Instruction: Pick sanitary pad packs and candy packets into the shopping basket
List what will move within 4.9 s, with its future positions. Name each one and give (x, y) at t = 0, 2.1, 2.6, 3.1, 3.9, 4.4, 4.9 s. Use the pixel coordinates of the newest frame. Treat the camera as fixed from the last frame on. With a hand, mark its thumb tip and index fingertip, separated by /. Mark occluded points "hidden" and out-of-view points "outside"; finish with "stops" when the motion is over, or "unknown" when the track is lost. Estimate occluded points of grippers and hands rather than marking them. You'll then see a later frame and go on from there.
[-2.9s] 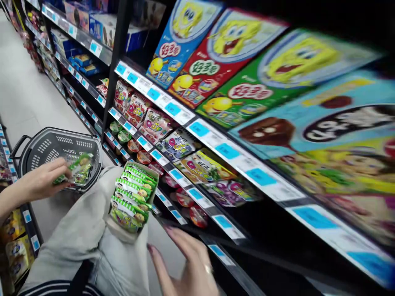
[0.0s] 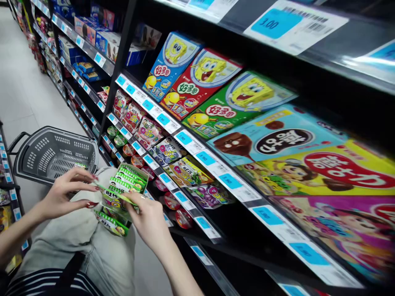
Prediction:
green candy display box: (122, 200) hidden hidden (126, 195) (121, 213) stops
green candy packet: hidden (83, 170) (86, 172) (74, 153) (131, 208) (116, 226) (114, 227)
left hand: (93, 201)/(99, 193) (81, 170)/(78, 169) (85, 172)/(83, 172) (79, 151)/(76, 152) (124, 220)/(130, 188) (104, 235)/(105, 215) (104, 235)/(105, 199)

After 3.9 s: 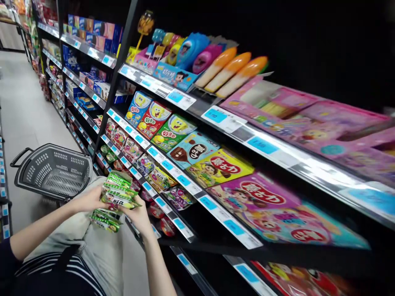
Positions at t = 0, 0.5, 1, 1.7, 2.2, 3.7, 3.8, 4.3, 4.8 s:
green candy packet: (119, 197) (108, 219) (107, 221) hidden hidden hidden hidden hidden hidden
left hand: (114, 205)/(118, 185) (98, 230)/(99, 213) (97, 230)/(100, 199) (101, 229)/(103, 200) (99, 230)/(101, 201) (105, 228)/(112, 209) (105, 230)/(111, 206) (100, 232)/(104, 207) (103, 211)/(104, 212)
right hand: (117, 201)/(118, 193) (113, 221)/(108, 211) (108, 216)/(105, 208) (114, 205)/(109, 204) (106, 206)/(105, 203) (124, 193)/(119, 194) (125, 194)/(120, 195) (111, 200)/(108, 198) (112, 197)/(108, 196)

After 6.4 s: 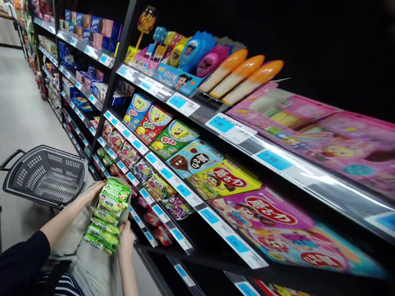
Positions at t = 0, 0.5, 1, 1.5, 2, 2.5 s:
green candy display box: (109, 215) (124, 204) (125, 177) (140, 175) (174, 205) (163, 106)
left hand: (107, 179)/(110, 181) (99, 179)/(107, 175) (80, 158)/(94, 149) (82, 173)/(98, 154) outside/(181, 174) (122, 131)/(98, 89)

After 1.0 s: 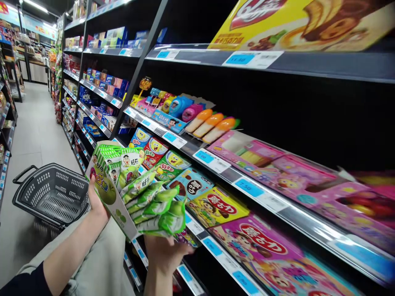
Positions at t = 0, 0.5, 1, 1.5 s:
green candy display box: (131, 193) (143, 191) (165, 205) (157, 144)
left hand: (95, 173)/(106, 167) (100, 183)/(110, 171) (198, 263)/(170, 187) (136, 156)/(119, 130)

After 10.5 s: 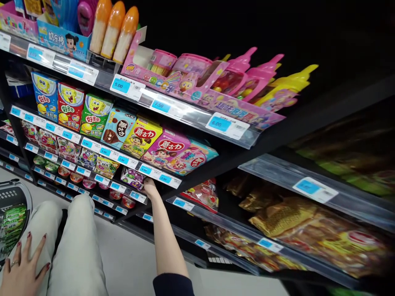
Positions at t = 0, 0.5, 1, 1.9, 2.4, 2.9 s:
purple candy display box: hidden (136, 197) (109, 234) (59, 270) outside outside
purple candy packet: hidden (137, 187) (137, 187) (50, 241) (41, 219) (39, 234)
left hand: (41, 261)/(41, 239) (114, 196)/(114, 197) unknown

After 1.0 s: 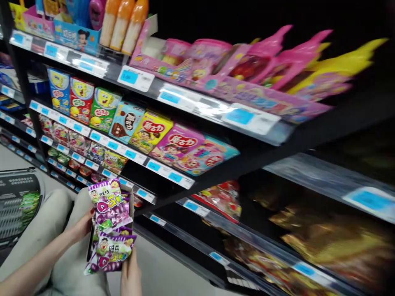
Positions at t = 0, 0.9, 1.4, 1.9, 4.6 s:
purple candy display box: (112, 226) (64, 250) (33, 263) stops
purple candy packet: (110, 203) (56, 224) (47, 202) (42, 215) (49, 268)
right hand: (124, 256)/(126, 238) (75, 284)/(73, 259) (71, 202)/(70, 189) (13, 197)/(31, 206) (29, 231)/(34, 243)

